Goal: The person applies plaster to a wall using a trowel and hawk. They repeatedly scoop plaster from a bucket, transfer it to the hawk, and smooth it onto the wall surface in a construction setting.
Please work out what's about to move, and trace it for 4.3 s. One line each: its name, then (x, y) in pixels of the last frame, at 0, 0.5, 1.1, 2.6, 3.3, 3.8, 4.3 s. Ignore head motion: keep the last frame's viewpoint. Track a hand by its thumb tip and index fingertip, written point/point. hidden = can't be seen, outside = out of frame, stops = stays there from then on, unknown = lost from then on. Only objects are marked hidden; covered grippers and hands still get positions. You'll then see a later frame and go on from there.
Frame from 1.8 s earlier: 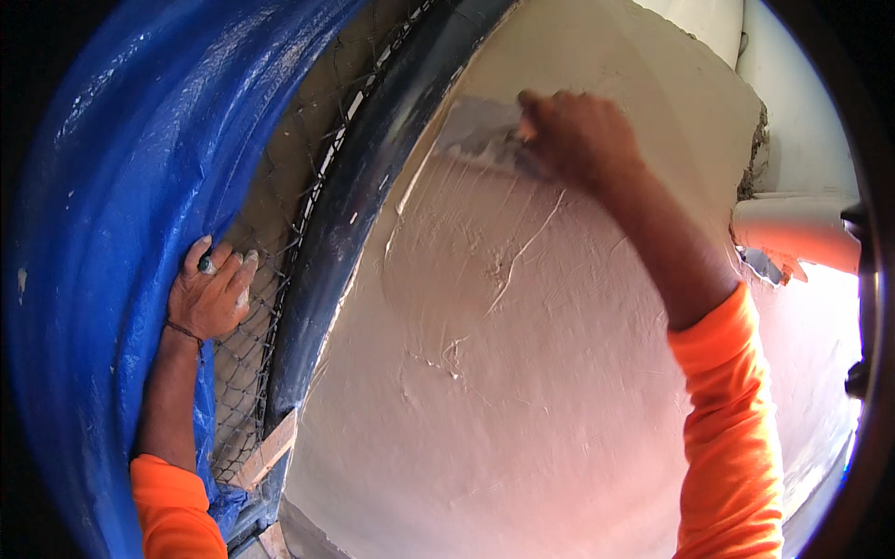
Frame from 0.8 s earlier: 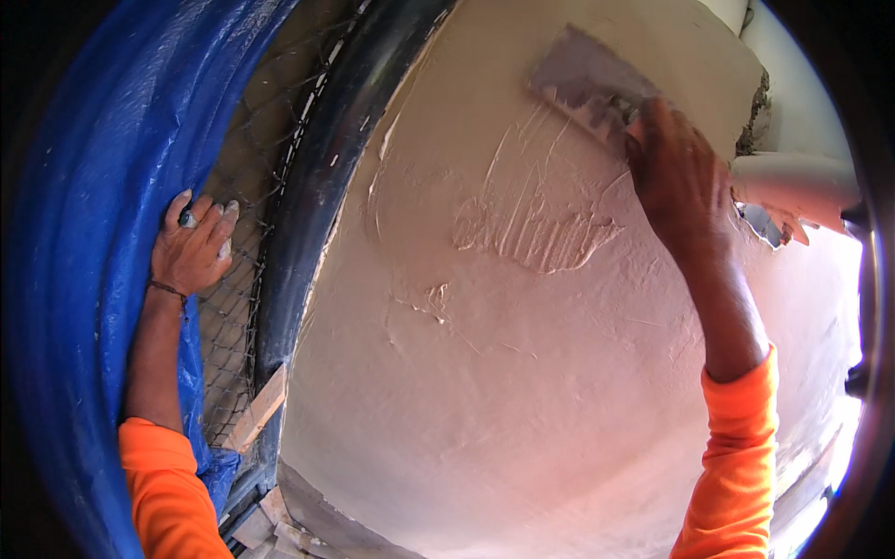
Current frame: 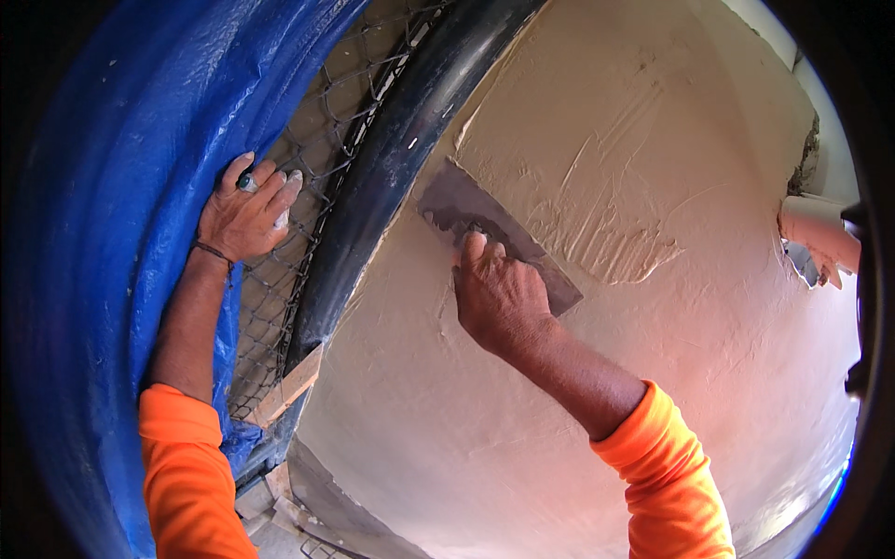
rectangular steel finishing trowel: (499, 239) (586, 121) (774, 102) (676, 74) (569, 369) (757, 128) (692, 62)
right hand: (464, 272)/(484, 261) (565, 149)/(575, 137) (755, 61)/(782, 82) (683, 52)/(694, 55) (572, 379)/(585, 367) (758, 99)/(777, 125) (680, 35)/(692, 45)

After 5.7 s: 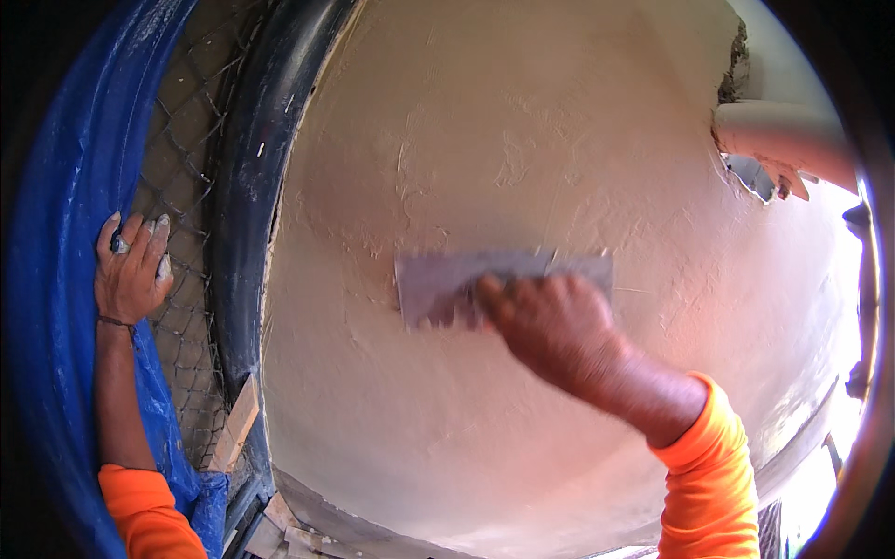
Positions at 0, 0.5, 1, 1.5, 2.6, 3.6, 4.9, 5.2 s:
rectangular steel finishing trowel: (503, 288) (613, 145) (685, 35) (693, 34) (500, 10) (430, 384) (647, 108) (662, 120)
right hand: (506, 306)/(511, 290) (639, 150)/(652, 153) outside/(673, 21) outside/(678, 16) (488, 4)/outside (419, 409)/(421, 395) (634, 101)/(650, 105) (654, 94)/(653, 113)

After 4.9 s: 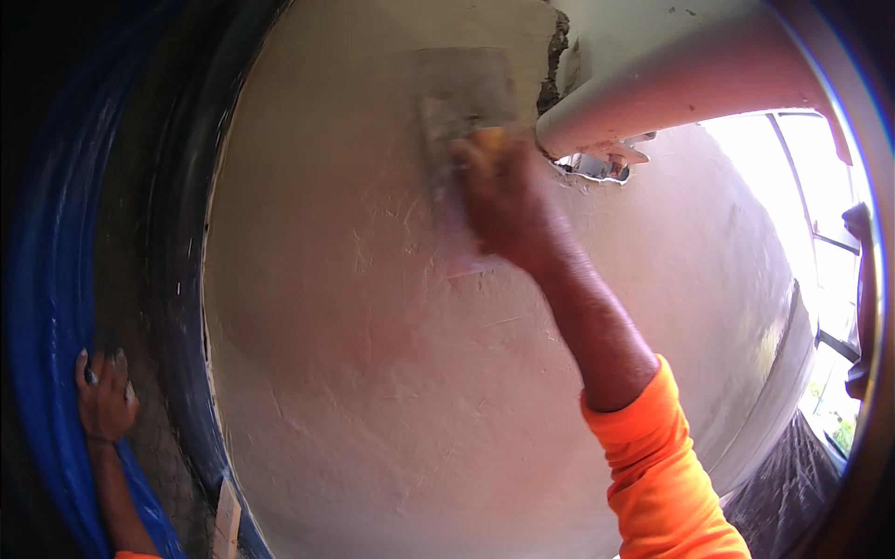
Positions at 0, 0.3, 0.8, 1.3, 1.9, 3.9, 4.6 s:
rectangular steel finishing trowel: (468, 157) (490, 159) (350, 355) (349, 426) (298, 349) (659, 509) outside
left hand: (125, 391)/(116, 355) (124, 390)/(116, 352) (121, 387)/(115, 349) (128, 386)/(122, 352) (132, 388)/(127, 351) (194, 484)/(183, 453) outside
right hand: (451, 158)/(473, 151) (472, 140)/(483, 155) (344, 389)/(355, 365) (347, 473)/(359, 451) (286, 388)/(296, 374) (670, 503)/(658, 503) outside

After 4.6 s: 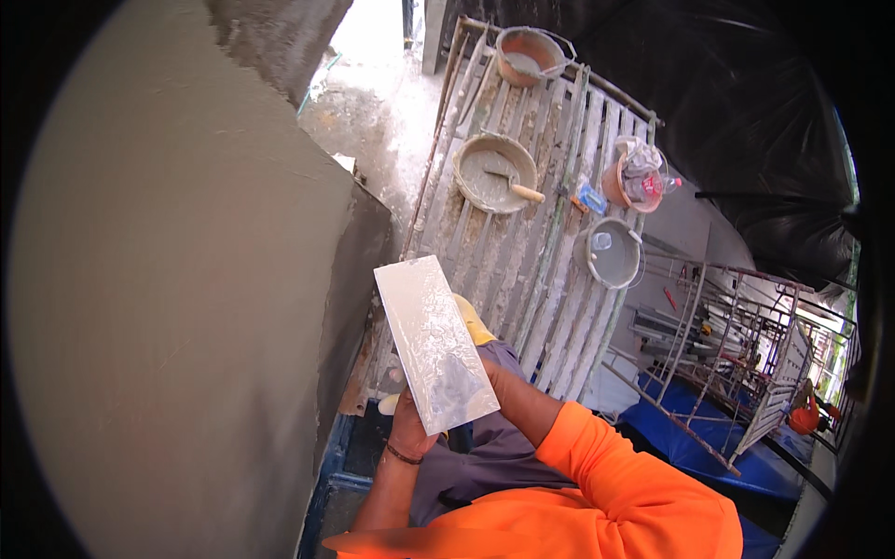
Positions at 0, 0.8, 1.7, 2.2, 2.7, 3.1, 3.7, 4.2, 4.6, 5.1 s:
rectangular steel finishing trowel: (435, 342) (420, 347) (421, 239) (488, 204) (477, 222) (456, 257) (403, 347) (375, 471) (356, 540) outside
wooden-handled scooping trowel: (506, 180) (505, 179) (504, 183) (513, 203) (536, 178) (489, 186) hidden hidden hidden hidden
left hand: (421, 384)/(434, 363) (409, 365)/(421, 359) (427, 258)/(433, 253) (494, 239)/(499, 227) (468, 239)/(482, 233) (451, 293)/(460, 275) (434, 450)/(437, 430) outside outside outside
right hand: (433, 342)/(408, 347) (519, 193)/(523, 189) (518, 207)/(523, 217) (513, 275)/(525, 262) (534, 225)/(543, 223) (490, 235)/(484, 228) (403, 344)/(405, 373) (355, 464)/(371, 473) (331, 537)/(348, 539) outside

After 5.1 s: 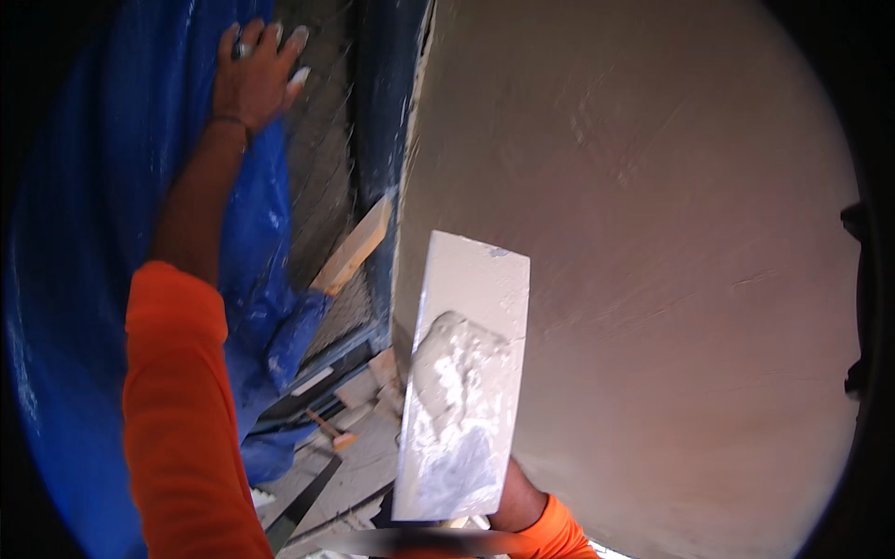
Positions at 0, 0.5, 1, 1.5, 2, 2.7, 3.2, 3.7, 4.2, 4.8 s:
left hand: (294, 74)/(301, 32) (285, 71)/(279, 24) stops

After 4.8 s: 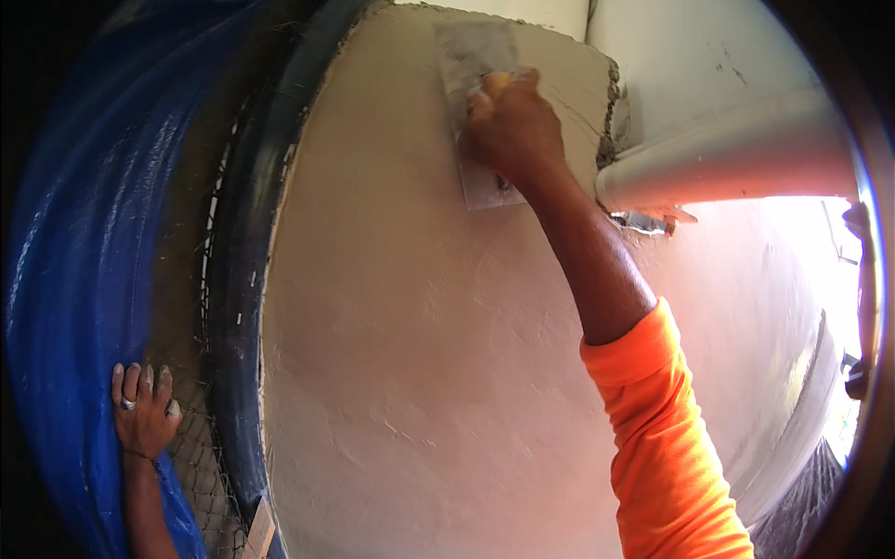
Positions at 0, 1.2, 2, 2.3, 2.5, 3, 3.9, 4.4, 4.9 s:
rectangular steel finishing trowel: (484, 115) (555, 160) (476, 95) (432, 191) (431, 144) (473, 41) (528, 51) (476, 66) (471, 171)
right hand: (477, 103)/(510, 89) (546, 138)/(605, 137) (455, 73)/(468, 58) (426, 189)/(437, 162) (449, 125)/(452, 98) (470, 18)/(483, 10) (545, 27)/(556, 21) (489, 46)/(503, 44) (492, 161)/(505, 144)

